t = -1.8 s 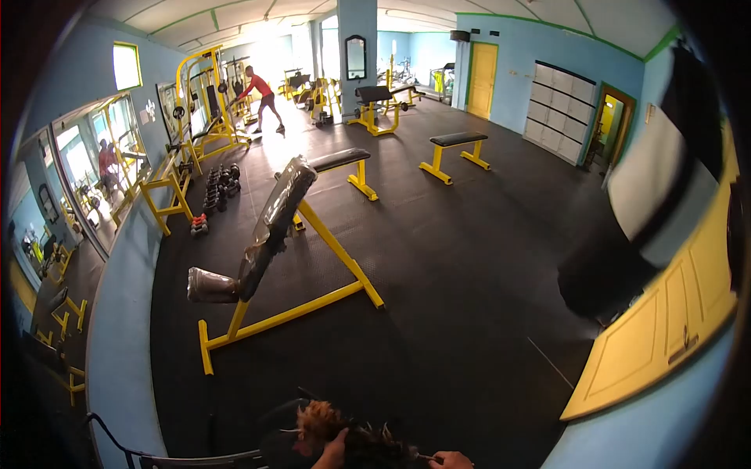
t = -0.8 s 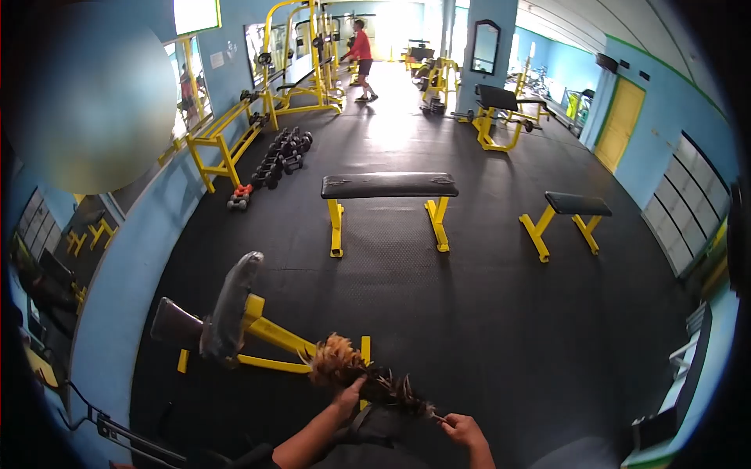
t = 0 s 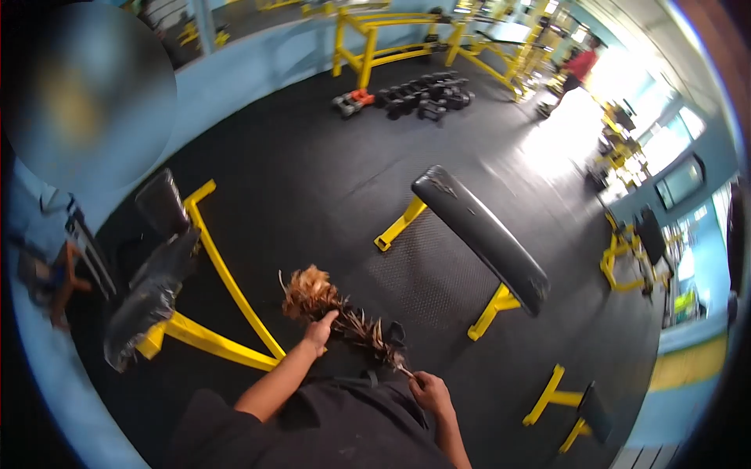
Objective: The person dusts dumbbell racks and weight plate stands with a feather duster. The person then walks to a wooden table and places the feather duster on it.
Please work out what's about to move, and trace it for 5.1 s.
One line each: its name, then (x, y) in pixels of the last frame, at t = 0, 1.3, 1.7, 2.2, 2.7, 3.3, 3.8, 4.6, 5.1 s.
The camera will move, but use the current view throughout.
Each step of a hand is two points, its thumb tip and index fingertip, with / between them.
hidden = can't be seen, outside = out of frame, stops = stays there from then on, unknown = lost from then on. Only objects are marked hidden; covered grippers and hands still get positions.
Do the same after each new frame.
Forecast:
brown feather duster: (350, 325) (339, 106) (358, 62) (386, 40) (374, 34) (378, 41) (378, 42) (378, 39) (387, 29)
left hand: (338, 311)/(337, 317) (327, 103)/(324, 119) (350, 57)/(345, 67) (371, 29)/(369, 30) stops
right hand: (414, 382)/(417, 378) (383, 111)/(384, 118) (387, 68)/(388, 73) (395, 44)/(396, 47) (397, 39)/(397, 41) (403, 45)/(403, 47) (403, 45)/(403, 46) (401, 42)/(401, 44) (407, 35)/(408, 36)

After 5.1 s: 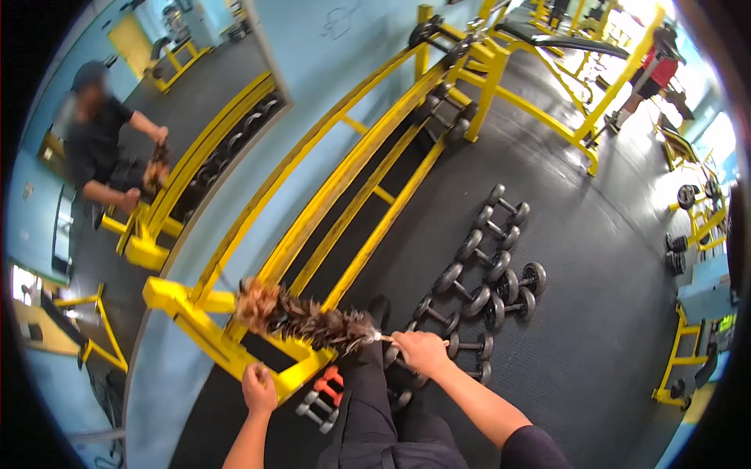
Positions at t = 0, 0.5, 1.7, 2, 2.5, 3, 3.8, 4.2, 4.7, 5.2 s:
brown feather duster: (315, 325) (388, 199) (400, 203) (454, 114) (451, 124) (420, 24) (350, 49) (382, 36) (370, 31) (322, 82)
left hand: (266, 372)/(262, 368) (322, 315)/(316, 303) (363, 185)/(358, 175) (393, 143)/(388, 134) (425, 102)/(417, 96) (393, 99)/(381, 94) (339, 128)/(331, 127) (329, 152)/(321, 149) (321, 162)/(312, 158) (310, 167)/(304, 168)
right hand: (395, 345)/(398, 339) (463, 229)/(463, 230) (473, 213)/(477, 217) (500, 152)/(502, 158) (512, 142)/(513, 144) (473, 32)/(463, 27) (436, 26)/(421, 27) (443, 32)/(432, 31) (428, 19)/(419, 21) (396, 54)/(384, 57)

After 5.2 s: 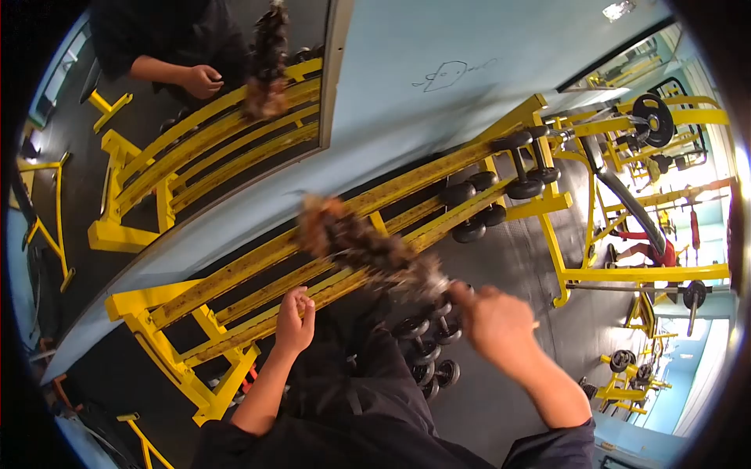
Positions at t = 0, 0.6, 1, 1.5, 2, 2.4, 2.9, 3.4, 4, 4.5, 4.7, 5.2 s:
brown feather duster: (375, 251) (519, 188) (485, 193) (405, 232) (142, 370) (263, 294) (326, 274) (408, 239) (431, 237) (546, 202) (505, 210) (580, 166)
left hand: (312, 302)/(305, 290) (359, 288)/(353, 275) (390, 274)/(381, 262) (352, 312)/(347, 301) (247, 365)/(242, 356) (233, 365)/(230, 358) (271, 345)/(270, 336) (320, 329)/(316, 330) (413, 289)/(408, 287) (445, 262)/(438, 261) (451, 242)/(445, 242) (522, 195)/(514, 199)
right hand: (473, 311)/(462, 289) (561, 260)/(557, 239) (550, 273)/(543, 253) (503, 301)/(488, 272) (225, 404)/(202, 382) (368, 354)/(358, 335) (405, 363)/(404, 347) (462, 310)/(461, 306) (481, 299)/(476, 297) (551, 281)/(547, 281) (521, 283)/(515, 284) (590, 229)/(587, 226)

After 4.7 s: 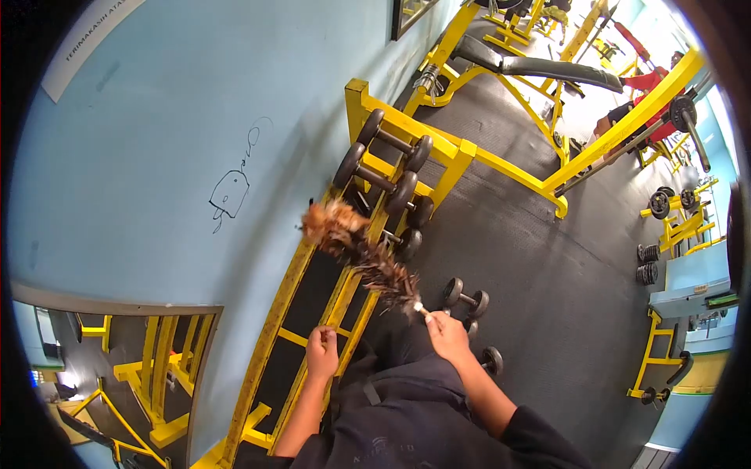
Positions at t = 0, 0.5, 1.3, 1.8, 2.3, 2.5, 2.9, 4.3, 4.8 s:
brown feather duster: (370, 258) (435, 119) (418, 102) (487, 143) (495, 154) (487, 132) (478, 119) (480, 231) (468, 189)
left hand: (332, 333)/(331, 332) (369, 236)/(367, 244) (411, 176)/(410, 181) (437, 160)/(434, 163) (457, 148)/(451, 149) (472, 156)/(472, 165) (512, 192)/(515, 200) (525, 273)/(524, 273) (518, 249)/(516, 250)
right hand: (432, 317)/(432, 317) (497, 177)/(494, 175) (478, 119)/(476, 122) (533, 168)/(532, 174) (547, 178)/(546, 181) (543, 156)/(541, 159) (540, 140)/(530, 137) (512, 228)/(499, 221) (492, 186)/(489, 186)

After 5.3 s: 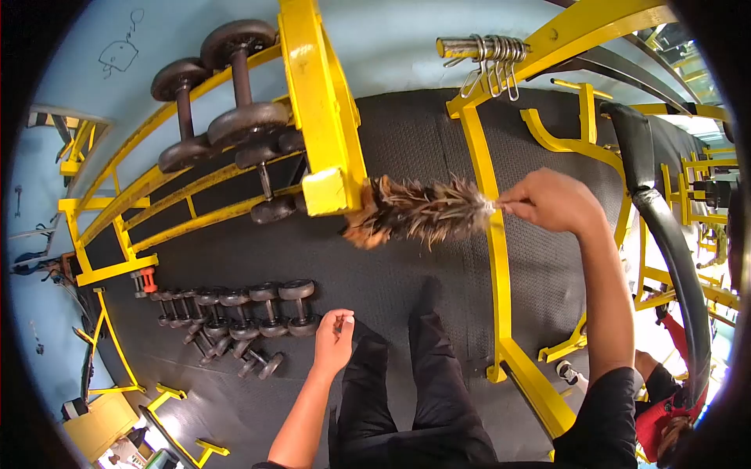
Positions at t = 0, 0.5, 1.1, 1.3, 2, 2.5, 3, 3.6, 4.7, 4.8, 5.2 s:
brown feather duster: (422, 211) (412, 235) (374, 219) (396, 231) (399, 94) (433, 189) (376, 130) (370, 76) (391, 89) (372, 35) (379, 104)
left hand: (350, 320)/(351, 316) (332, 235)/(331, 229) (352, 150)/(343, 142) (353, 152)/(346, 144) (356, 155)/(355, 151) (359, 158)/(356, 152) (359, 161)/(358, 155) (360, 157)/(358, 153) (361, 154)/(355, 151) stops
right hand: (507, 213)/(501, 206) (520, 236)/(509, 230) (399, 295)/(396, 287) (402, 280)/(401, 277) (460, 129)/(448, 120) (491, 201)/(483, 198) (383, 173)/(379, 167) (391, 158)/(386, 142) (449, 152)/(439, 140) (435, 106)/(427, 93) (434, 114)/(426, 110)

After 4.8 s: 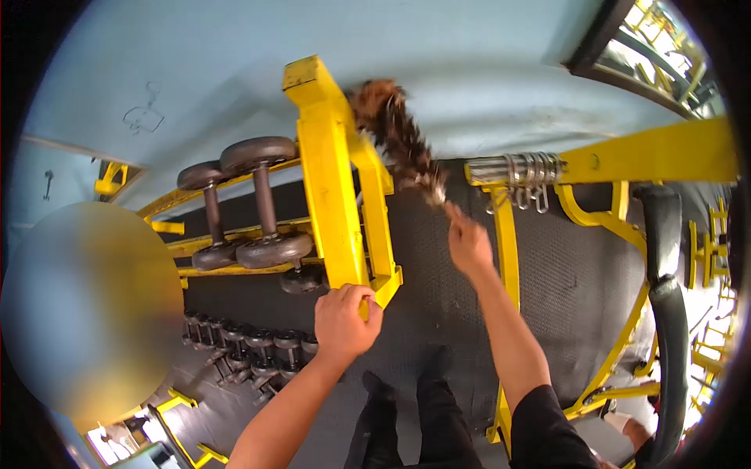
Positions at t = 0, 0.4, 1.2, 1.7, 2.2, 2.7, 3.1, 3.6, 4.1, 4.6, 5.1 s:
brown feather duster: (399, 141) (406, 201) (309, 336) (266, 309) (248, 282) (285, 247) (215, 265) (209, 310) (186, 299) (197, 303) (139, 294)
left hand: (373, 302)/(368, 297) (369, 303)/(364, 297) (315, 374)/(315, 364) (293, 418)/(289, 412) (278, 410)/(275, 404) (270, 388)/(269, 381) (256, 370)/(255, 364) (249, 385)/(248, 380) (235, 392)/(234, 387) (224, 386)/(224, 382) (199, 360)/(201, 358)
right hand: (457, 230)/(450, 212) (459, 219)/(452, 211) (374, 424)/(369, 405) (296, 371)/(296, 357) (288, 337)/(285, 318) (297, 278)/(306, 267) (237, 300)/(237, 283) (232, 333)/(230, 320) (184, 298)/(186, 292) (178, 296)/(184, 288) (133, 282)/(134, 276)

